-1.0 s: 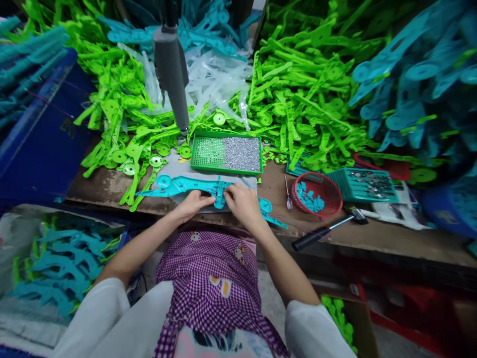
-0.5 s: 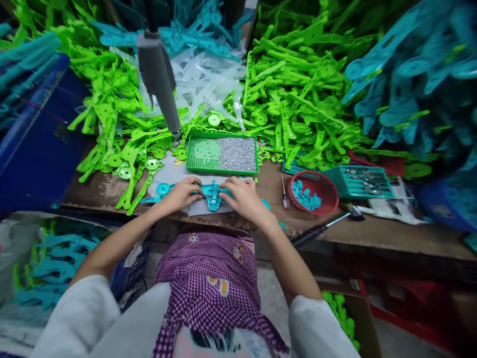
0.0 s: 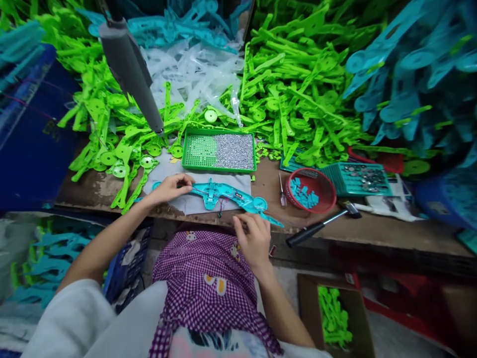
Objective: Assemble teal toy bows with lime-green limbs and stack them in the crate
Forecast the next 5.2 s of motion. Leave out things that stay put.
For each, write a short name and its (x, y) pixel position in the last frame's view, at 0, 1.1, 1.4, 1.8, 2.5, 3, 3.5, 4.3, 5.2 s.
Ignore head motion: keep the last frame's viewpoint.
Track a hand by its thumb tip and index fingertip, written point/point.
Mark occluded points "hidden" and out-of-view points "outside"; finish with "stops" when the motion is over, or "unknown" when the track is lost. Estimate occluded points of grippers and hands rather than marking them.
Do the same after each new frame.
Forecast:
left hand: (192, 189)/(190, 189) (191, 195)/(192, 194) (188, 185)/(185, 184) (186, 183)/(183, 181) (187, 189)/(191, 185) (186, 194)/(191, 185) (249, 223)/(248, 198) (175, 226)/(178, 222) (212, 281)/(213, 277)
right hand: (235, 216)/(233, 214) (233, 184)/(233, 197) (242, 201)/(239, 200) (239, 195)/(237, 197) (225, 199)/(223, 193) (288, 198)/(285, 201) (261, 204)/(259, 205) (289, 198)/(285, 200) (291, 183)/(285, 185)

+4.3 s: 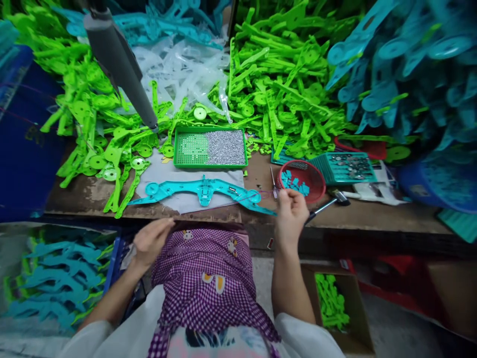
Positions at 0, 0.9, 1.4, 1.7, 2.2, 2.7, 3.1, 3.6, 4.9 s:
teal toy bow body: (204, 190) (204, 190) (204, 190) (204, 190) (207, 192) (209, 190) (212, 189) (213, 191) (216, 186)
left hand: (171, 225)/(173, 221) (210, 277)/(211, 273) (175, 239)/(178, 236) (197, 237)/(204, 236) (186, 196)/(185, 197) (194, 193)/(193, 188) (195, 192)/(200, 197) (212, 196)/(213, 196) (209, 189)/(213, 189)
right hand: (281, 191)/(278, 194) (282, 176)/(277, 178) (246, 215)/(249, 195) (191, 241)/(181, 222) (226, 187)/(224, 189) (232, 200)/(229, 201) (235, 190)/(226, 185) (232, 198)/(225, 181) (230, 190)/(231, 195)

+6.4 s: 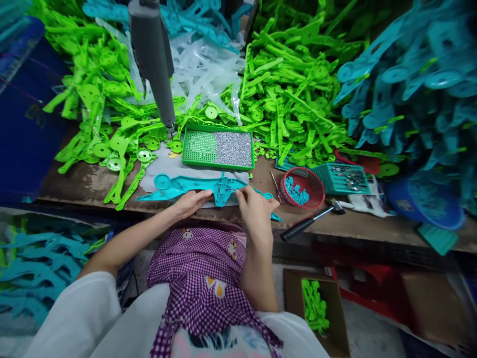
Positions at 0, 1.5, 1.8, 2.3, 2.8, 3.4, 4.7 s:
left hand: (214, 191)/(215, 190) (216, 189)/(221, 187) (216, 188)/(219, 190) (215, 187)/(217, 187) (213, 186)/(214, 186) (204, 181)/(202, 184) (202, 172)/(199, 177)
right hand: (238, 189)/(236, 197) (231, 193)/(230, 201) (234, 197)/(232, 199) (224, 191)/(222, 194) (223, 189)/(220, 192) (228, 186)/(225, 185) (224, 191)/(226, 191)

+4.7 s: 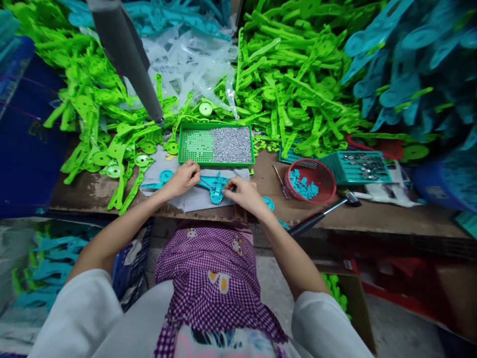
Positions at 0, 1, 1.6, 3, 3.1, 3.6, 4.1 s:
teal toy bow body: (216, 187) (218, 184) (211, 191) (234, 191) (235, 185) (233, 185) (234, 189)
left hand: (199, 173)/(197, 178) (151, 186)/(154, 190) (118, 175)/(124, 180) (187, 203)/(187, 196) (185, 201)/(184, 195) (185, 200)/(184, 195) (187, 203)/(185, 198)
right hand: (225, 191)/(226, 191) (234, 208)/(235, 203) (222, 204)/(227, 181) (293, 227)/(296, 215) (349, 236)/(350, 229) (237, 214)/(237, 221) (287, 162)/(279, 164)

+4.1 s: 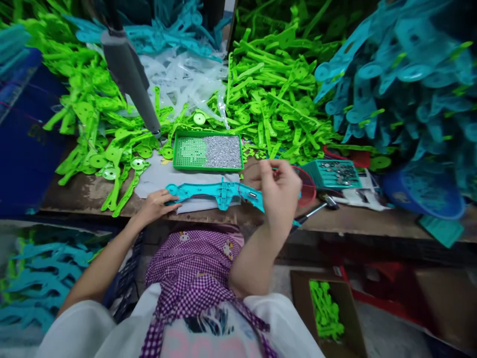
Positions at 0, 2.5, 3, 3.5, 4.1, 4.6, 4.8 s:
teal toy bow body: (224, 193) hidden hidden hidden (195, 203) (218, 202) (218, 201)
lime-green bow limb with disc end: hidden hidden hidden hidden (69, 162) (56, 183) (65, 188)
left hand: (179, 206)/(178, 201) (43, 179)/(59, 182) (49, 180)/(55, 179) (101, 178)/(90, 169) (49, 170)/(69, 173) (18, 197)/(53, 192) (97, 212)/(83, 210)

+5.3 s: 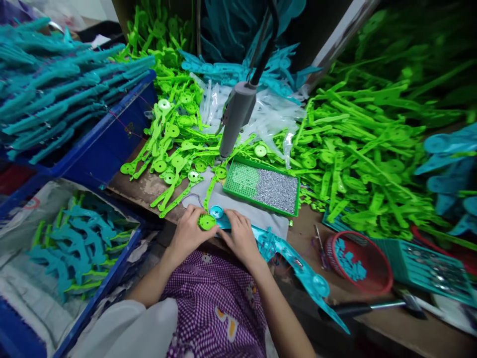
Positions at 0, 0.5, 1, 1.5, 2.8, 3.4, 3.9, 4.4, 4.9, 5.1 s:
teal toy bow body: (267, 243) (268, 242) (267, 243) (267, 243) (250, 231) (242, 225) (244, 226) (266, 231) (266, 231) (262, 229)
lime-green bow limb with disc end: (209, 200) (207, 192) (214, 192) (213, 195) (206, 188) stops
lime-green bow limb with disc end: hidden hidden hidden hidden hidden (346, 179) (359, 180) (315, 211) (375, 265) (351, 284)
left hand: (215, 223)/(210, 213) (215, 214)/(209, 204) (218, 212)/(213, 206) (201, 212)/(200, 211) (195, 207)/(195, 206) (200, 221)/(201, 219) (204, 223)/(203, 221) (306, 208)/(297, 182) (327, 262)/(322, 254) (307, 242)/(302, 230)
right hand: (219, 228)/(223, 208) (218, 231)/(227, 207) (217, 231)/(219, 209) (218, 230)/(220, 211) (262, 253)/(264, 235) (341, 191)/(345, 195) (346, 188)/(346, 192) (366, 220)/(348, 207) (348, 273)/(357, 256) (358, 294)/(359, 274)

